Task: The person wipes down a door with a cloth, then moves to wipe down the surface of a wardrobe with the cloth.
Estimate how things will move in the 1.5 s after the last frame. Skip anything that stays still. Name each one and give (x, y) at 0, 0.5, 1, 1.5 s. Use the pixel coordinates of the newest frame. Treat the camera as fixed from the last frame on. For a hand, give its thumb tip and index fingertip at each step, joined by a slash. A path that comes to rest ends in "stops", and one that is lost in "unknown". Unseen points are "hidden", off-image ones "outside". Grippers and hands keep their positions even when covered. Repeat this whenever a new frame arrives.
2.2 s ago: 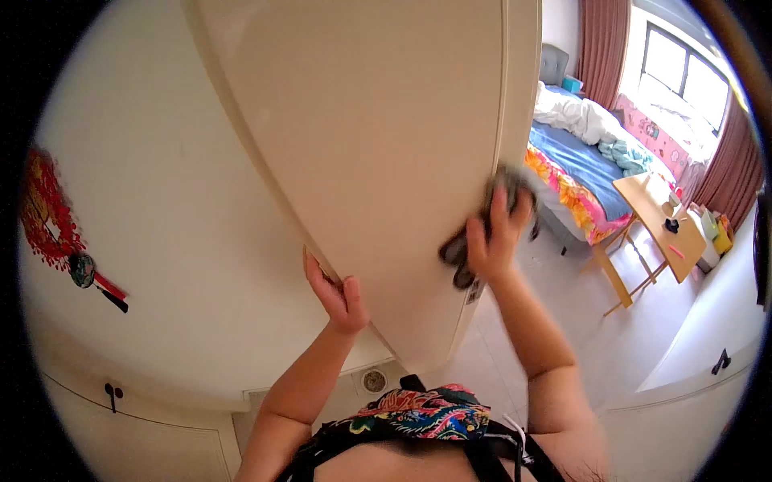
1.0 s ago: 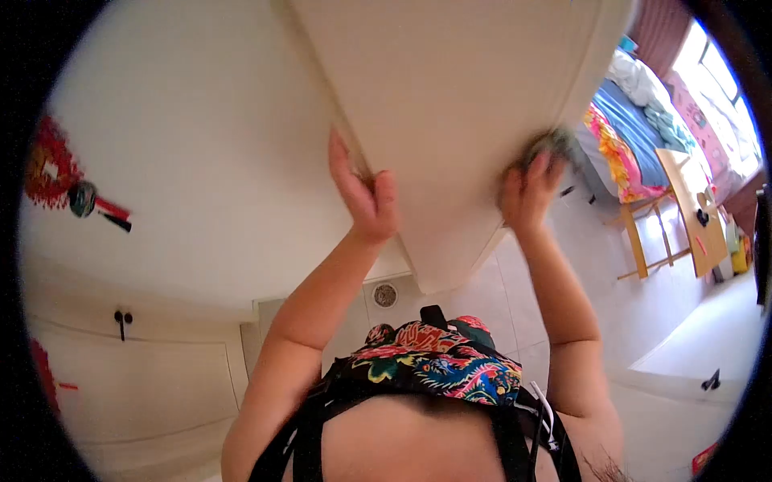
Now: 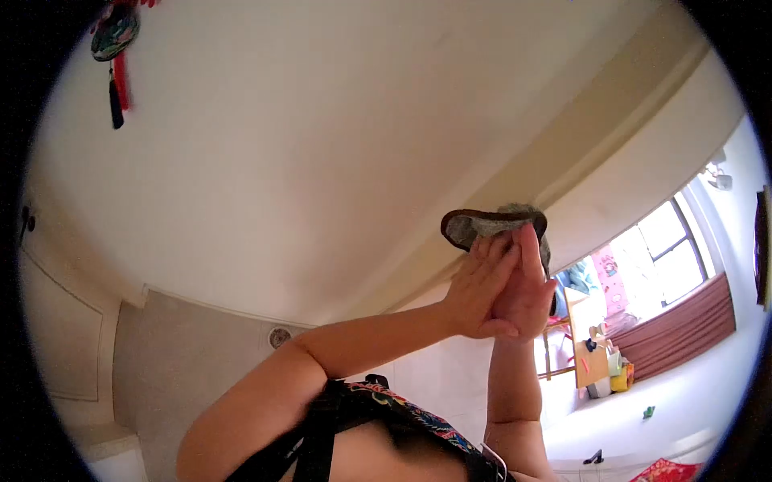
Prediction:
gray-green cloth with dark trim: (497, 229) (652, 145) (590, 172) (696, 56)
left hand: (516, 327)/(509, 240) (658, 164)/(676, 143) (602, 181)/(620, 137) unknown
right hand: (565, 284)/(521, 232) (546, 375)/(551, 360) (480, 384)/(480, 375) (463, 373)/(460, 365)

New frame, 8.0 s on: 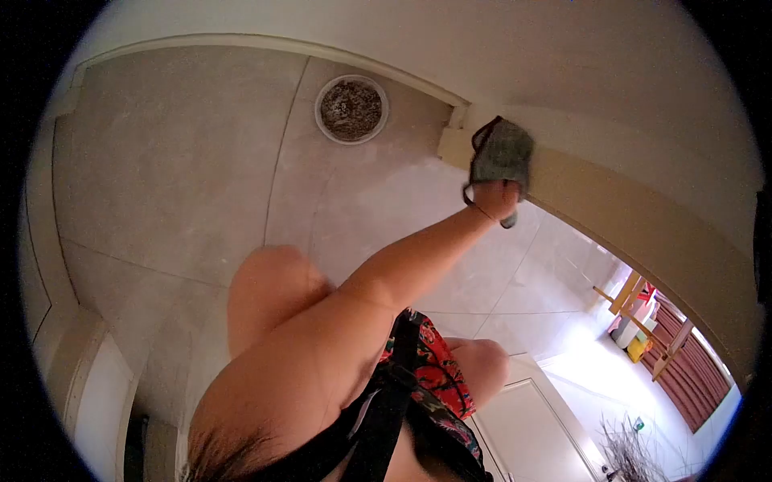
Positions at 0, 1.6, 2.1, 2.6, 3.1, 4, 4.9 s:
gray-green cloth with dark trim: (501, 159) (676, 291) hidden (704, 334) (616, 391) (630, 422) (706, 367)
left hand: (509, 170)/(517, 152) (676, 325)/(682, 302) unknown

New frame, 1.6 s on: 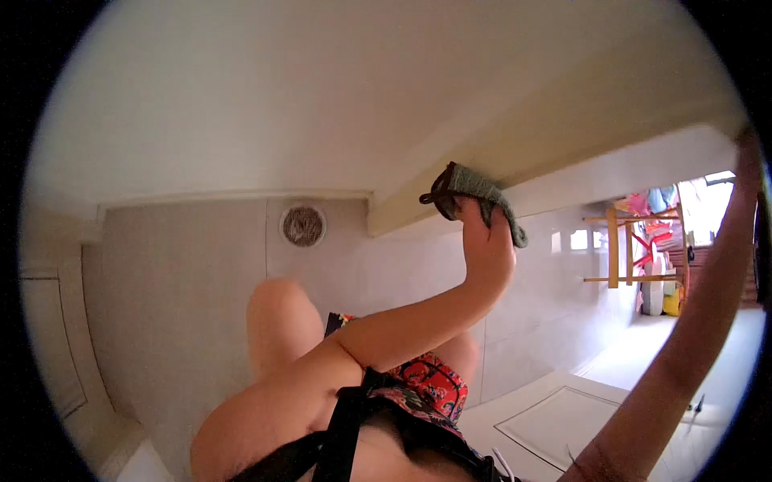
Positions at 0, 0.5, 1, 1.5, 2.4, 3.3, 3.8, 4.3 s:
gray-green cloth with dark trim: (475, 195) hidden (516, 194) (477, 274) (507, 285) (605, 218) (635, 214) (624, 216)

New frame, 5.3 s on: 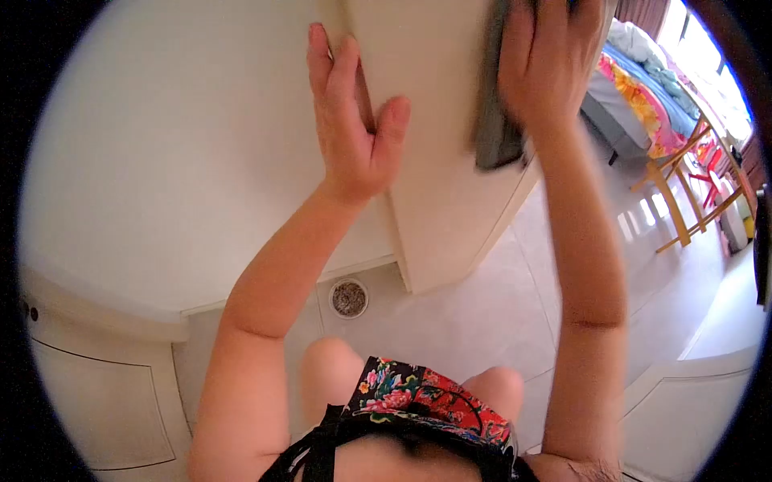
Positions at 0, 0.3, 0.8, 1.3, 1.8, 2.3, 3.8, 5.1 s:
gray-green cloth with dark trim: (502, 84) (545, 103) (474, 249) (466, 162) (482, 246) (488, 218) (490, 188) (493, 221)
left hand: (405, 100)/(347, 39) (438, 107)/(362, 30) (436, 115)/(375, 46) (416, 111)/(351, 53) (390, 93)/(384, 77) (428, 110)/(426, 84) (425, 96)/(413, 63) (389, 88)/(383, 66)
right hand: outside (566, 66)/(600, 35) (502, 229)/(511, 221) (425, 192)/(434, 168) (487, 242)/(496, 237) (452, 224)/(477, 213) (452, 199)/(478, 180) (467, 229)/(476, 215)

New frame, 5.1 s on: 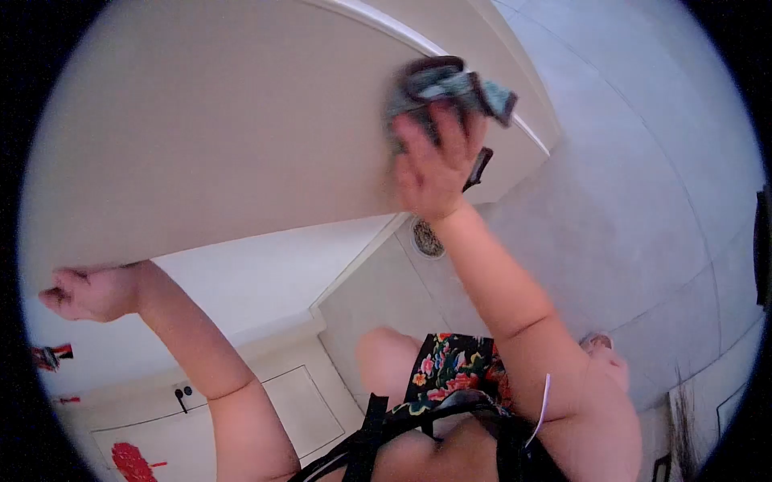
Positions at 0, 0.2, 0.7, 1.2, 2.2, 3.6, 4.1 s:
gray-green cloth with dark trim: (446, 102) (477, 125) (520, 158) (466, 220) (508, 186) (482, 123) (506, 186)
left hand: (64, 271)/(53, 275) (59, 325)/(51, 320) (61, 334)/(54, 324) (68, 295)/(53, 298) (66, 282)/(50, 283) (70, 297)/(63, 305) (78, 290)/(62, 290)
right hand: (401, 153)/(384, 125) (439, 158)/(436, 133) (531, 136)/(541, 126) (483, 202)/(485, 198) (539, 166)/(544, 170) (450, 132)/(447, 121) (525, 150)/(527, 146)

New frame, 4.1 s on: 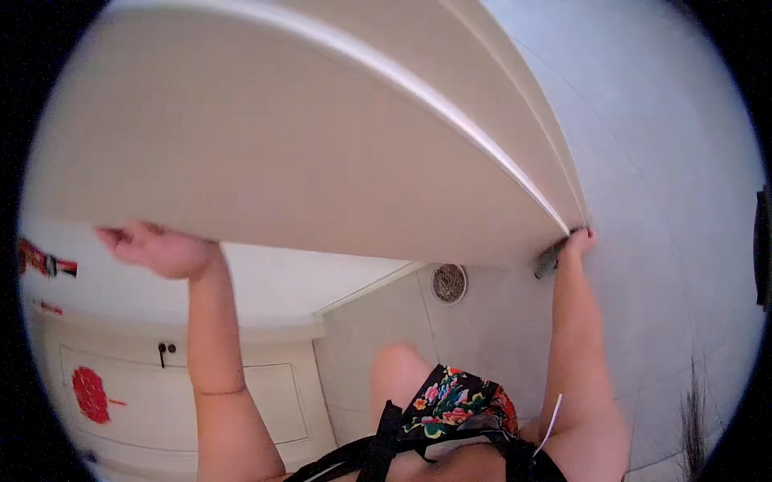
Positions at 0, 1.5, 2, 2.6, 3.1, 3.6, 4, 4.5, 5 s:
gray-green cloth with dark trim: (555, 254) hidden hidden hidden hidden hidden outside hidden hidden

